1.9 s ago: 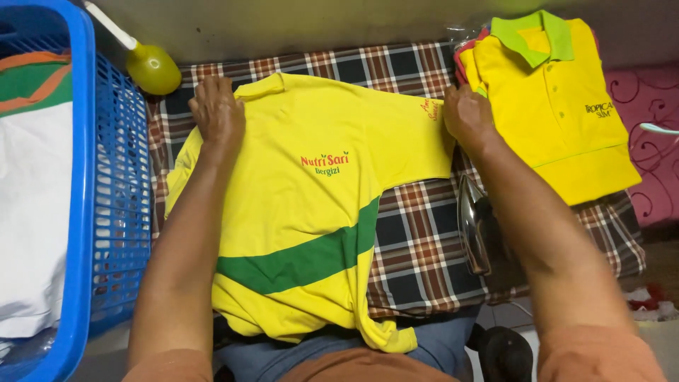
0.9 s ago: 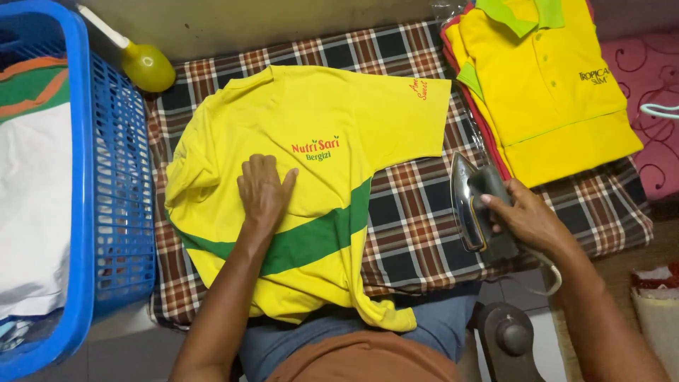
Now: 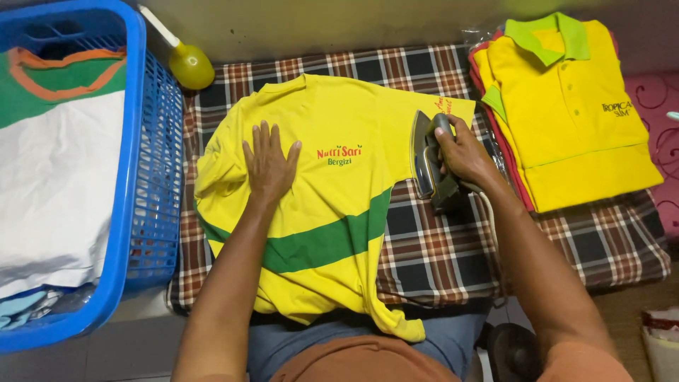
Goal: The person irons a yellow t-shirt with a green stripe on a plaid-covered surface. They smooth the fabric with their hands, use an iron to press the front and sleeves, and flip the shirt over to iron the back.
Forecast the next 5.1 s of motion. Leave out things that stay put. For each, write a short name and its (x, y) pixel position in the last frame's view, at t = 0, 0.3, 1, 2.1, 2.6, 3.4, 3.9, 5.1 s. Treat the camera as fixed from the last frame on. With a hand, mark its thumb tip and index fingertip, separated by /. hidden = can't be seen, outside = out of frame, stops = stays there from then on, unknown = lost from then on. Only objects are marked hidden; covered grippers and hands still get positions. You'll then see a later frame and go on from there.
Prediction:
dark electric clothes iron: (434, 159) (430, 148) (412, 136) (412, 121) (387, 128) (357, 107) (361, 106) (426, 126)
left hand: (299, 144)/(277, 129) (306, 154)/(290, 142) (295, 150)/(290, 154) stops
right hand: (441, 130)/(448, 119) (435, 120)/(439, 109) (412, 107)/(416, 95) (408, 90)/(411, 79) (379, 102)/(377, 85) (342, 81)/(342, 67) (344, 80)/(350, 63) (421, 99)/(425, 87)

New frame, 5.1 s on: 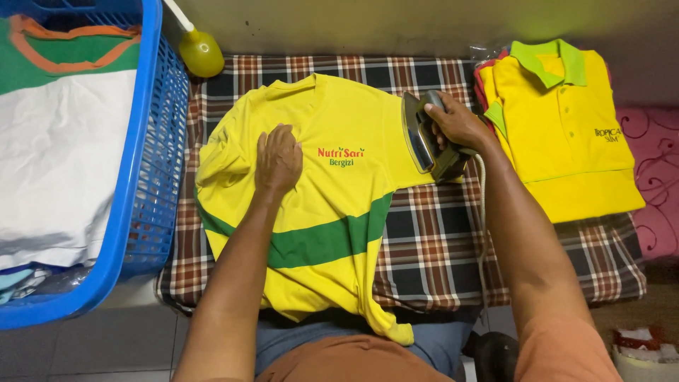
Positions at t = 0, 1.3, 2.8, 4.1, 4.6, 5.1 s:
dark electric clothes iron: (430, 136) (446, 147) (423, 152) (467, 184) (493, 274) (512, 275)
left hand: (298, 145)/(293, 149) (298, 146)/(294, 148) (298, 146)/(294, 150) (299, 147)/(295, 150) (301, 154)/(297, 154) (227, 242)/(212, 232)
right hand: (429, 108)/(433, 97) (445, 118)/(451, 109) (427, 125)/(431, 114) (477, 149)/(482, 141) (510, 242)/(502, 214) (535, 222)/(541, 207)

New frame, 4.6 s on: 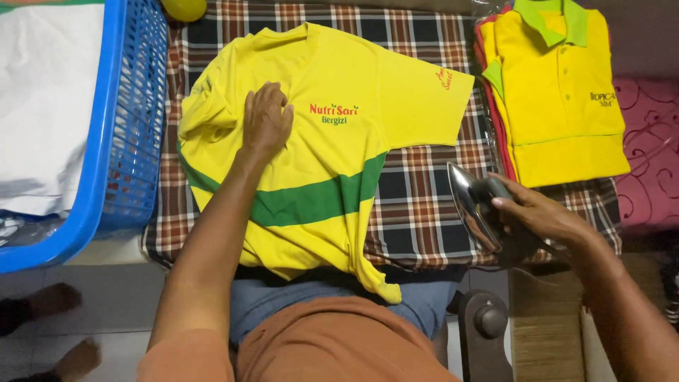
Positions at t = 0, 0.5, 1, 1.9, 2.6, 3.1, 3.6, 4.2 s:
yellow t-shirt with green stripe: (306, 152) (303, 154) (302, 156) (325, 161) (338, 136) (330, 95) (330, 111) (331, 120)
dark electric clothes iron: (488, 212) (517, 216) stops
left hand: (289, 108)/(285, 108) (213, 197)/(196, 186) (206, 165)/(205, 161) (210, 127)/(227, 119) (66, 49)/(107, 4) (188, 8)/(179, 4) (226, 182)/(211, 178) (214, 199)/(207, 199)
right hand: (500, 198)/(493, 172) (525, 178)/(531, 165) (388, 149)/(379, 160) (426, 117)/(408, 123) (555, 41)/(513, 30) (476, 13)/(467, 25) (429, 180)/(450, 167) (438, 199)/(436, 202)

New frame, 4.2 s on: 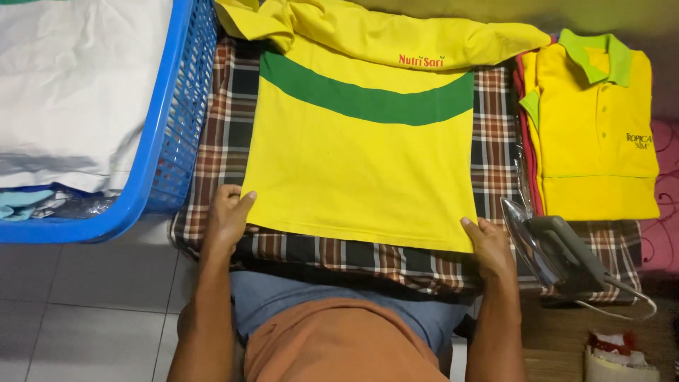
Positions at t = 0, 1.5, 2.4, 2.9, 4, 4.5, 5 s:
dark electric clothes iron: (552, 249) (552, 249) (550, 251) (453, 225) (456, 209) (456, 213) (437, 219)
left hand: (246, 191)/(238, 190) (252, 223)/(236, 211) (440, 323)/(457, 295) (247, 202)/(234, 184) (251, 199)/(241, 184) stops
right hand: (464, 219)/(462, 221) (496, 253)/(508, 250) (540, 228)/(555, 231) (447, 192)/(463, 182) (453, 180)/(470, 182) (449, 186)/(467, 183) (429, 199)/(439, 189)

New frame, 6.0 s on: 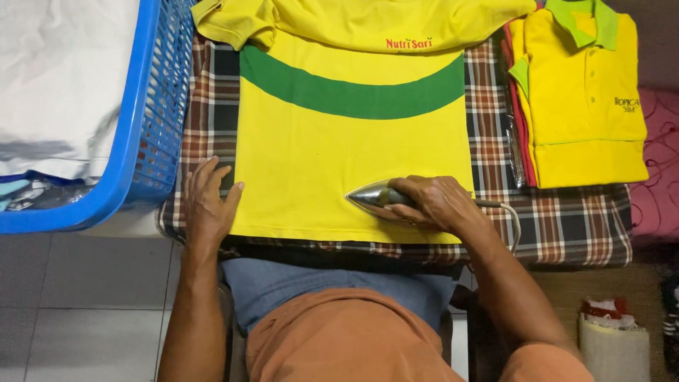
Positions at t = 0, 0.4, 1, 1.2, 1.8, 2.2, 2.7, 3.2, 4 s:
dark electric clothes iron: (395, 201) (387, 205) (380, 188) (370, 189) (351, 198) (342, 208) (338, 189) (328, 175) (304, 174)
left hand: (242, 185)/(230, 171) (247, 188)/(232, 188) (243, 187)/(233, 194) (244, 187)/(233, 194) (243, 188)/(232, 194) (243, 188)/(232, 195) (243, 187)/(233, 193) (240, 187)/(231, 194) (233, 184)/(228, 189)
right hand: (393, 203)/(392, 187) (381, 209)/(383, 194) (370, 185)/(377, 170) (362, 189)/(367, 174) (345, 201)/(349, 184) (335, 213)/(339, 201) (329, 187)/(336, 173) (315, 171)/(322, 156) (289, 170)/(297, 157)

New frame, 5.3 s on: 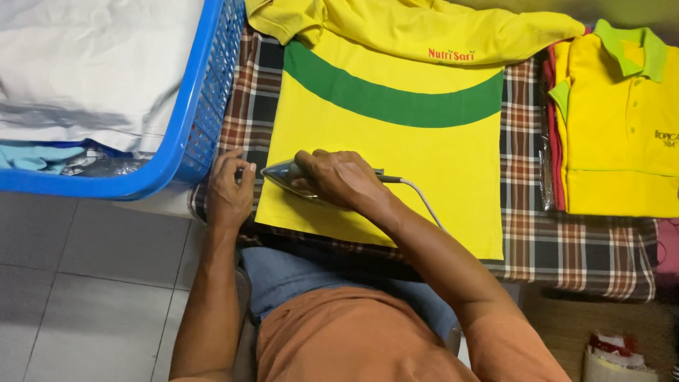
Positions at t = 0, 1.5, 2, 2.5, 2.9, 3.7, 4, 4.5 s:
dark electric clothes iron: (309, 179) (330, 165) (329, 148) (324, 126) (324, 117) (326, 116) (327, 114) (337, 124)
left hand: (251, 166)/(248, 170) (284, 159)/(276, 136) (283, 160)/(274, 138) (283, 160)/(273, 138) (282, 161)/(272, 138) (283, 161)/(274, 139) (284, 160)/(275, 138) (287, 132)/(283, 110)
right hand: (300, 183)/(305, 172) (321, 153)/(323, 139) (312, 134)/(313, 113) (306, 105)/(309, 87) (307, 91)/(310, 74) (308, 89)/(315, 73) (310, 86)/(320, 71) (323, 93)/(328, 81)

